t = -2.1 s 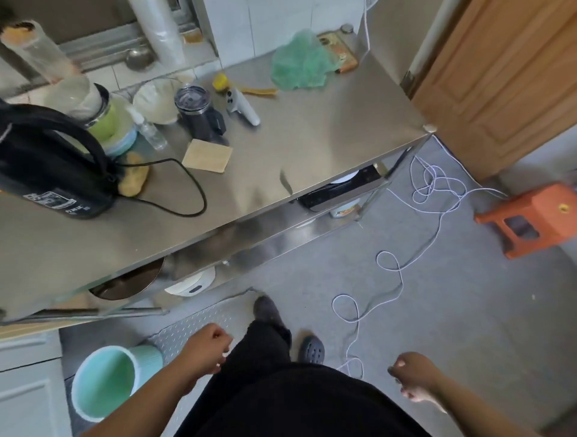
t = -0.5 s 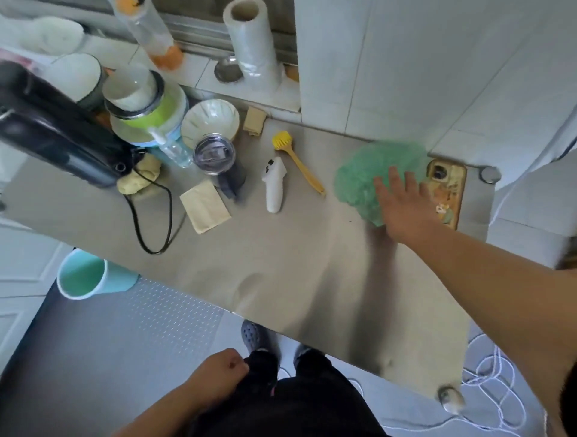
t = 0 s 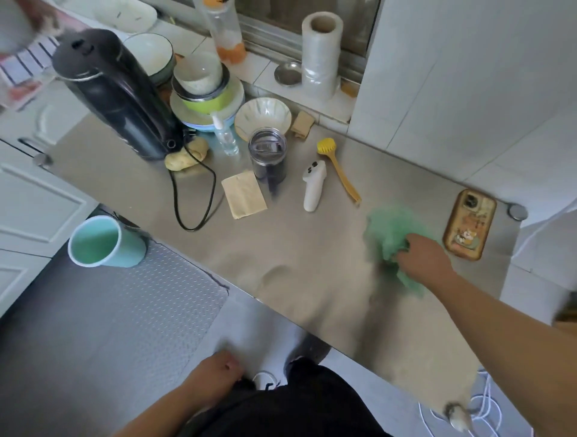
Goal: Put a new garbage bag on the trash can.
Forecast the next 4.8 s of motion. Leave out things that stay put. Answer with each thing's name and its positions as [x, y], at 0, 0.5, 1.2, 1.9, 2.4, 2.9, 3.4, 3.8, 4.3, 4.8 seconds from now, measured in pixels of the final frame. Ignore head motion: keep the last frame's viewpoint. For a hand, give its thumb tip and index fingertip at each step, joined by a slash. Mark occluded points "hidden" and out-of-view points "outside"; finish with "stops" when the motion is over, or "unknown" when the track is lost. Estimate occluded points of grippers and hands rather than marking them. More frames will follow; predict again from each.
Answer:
green plastic garbage bag: [395, 239] [268, 310] [113, 326] [20, 241] outside outside outside outside outside outside
left hand: [235, 367]/[234, 378] [111, 420]/[110, 428] outside outside outside outside outside outside outside outside
right hand: [402, 255]/[406, 256] [265, 316]/[273, 327] [126, 318]/[121, 312] [6, 241]/[23, 238] outside outside outside outside outside outside

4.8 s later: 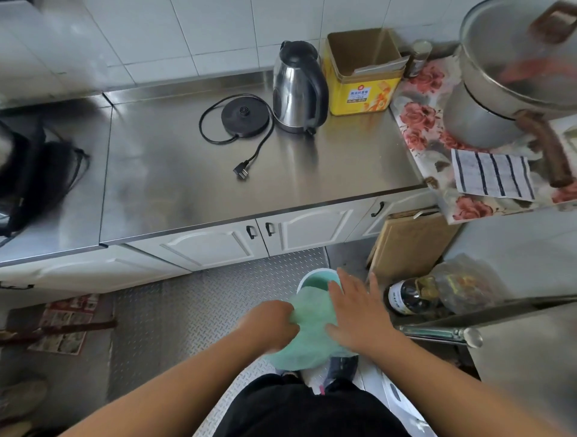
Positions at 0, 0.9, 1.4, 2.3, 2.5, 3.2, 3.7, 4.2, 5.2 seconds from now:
green plastic garbage bag: [311, 332] [302, 326] [325, 332] [323, 305] [324, 304] [330, 304] [326, 300] [322, 298] [323, 303]
left hand: [293, 322]/[286, 323] [239, 302]/[246, 300] [293, 298]/[296, 299] [307, 288]/[307, 285] [309, 288]/[310, 287] [309, 285]/[309, 281] [308, 284]/[301, 274] [310, 312]/[297, 312] [299, 316]/[302, 313]
right hand: [327, 324]/[332, 285] [344, 299]/[349, 282] [360, 307]/[362, 310] [342, 301]/[342, 301] [340, 294]/[342, 293] [316, 300]/[315, 298] [321, 298]/[320, 296] [345, 288]/[352, 309] [360, 298]/[350, 309]

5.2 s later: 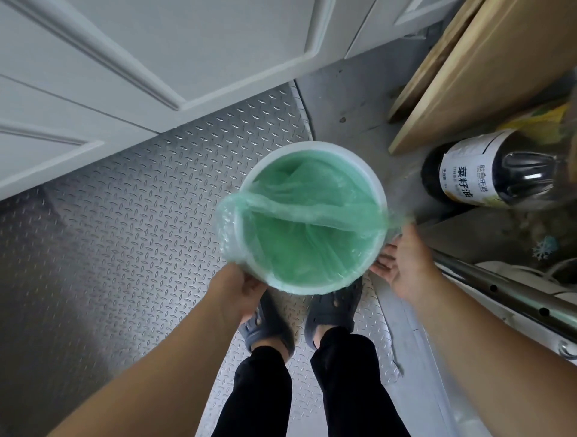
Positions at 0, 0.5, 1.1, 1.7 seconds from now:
left hand: [256, 268]/[262, 257] [266, 234]/[255, 183] [253, 174]/[256, 169] [250, 151]/[256, 150]
right hand: [403, 206]/[374, 231] [415, 204]/[406, 207] [398, 191]/[394, 178] [361, 161]/[357, 168]

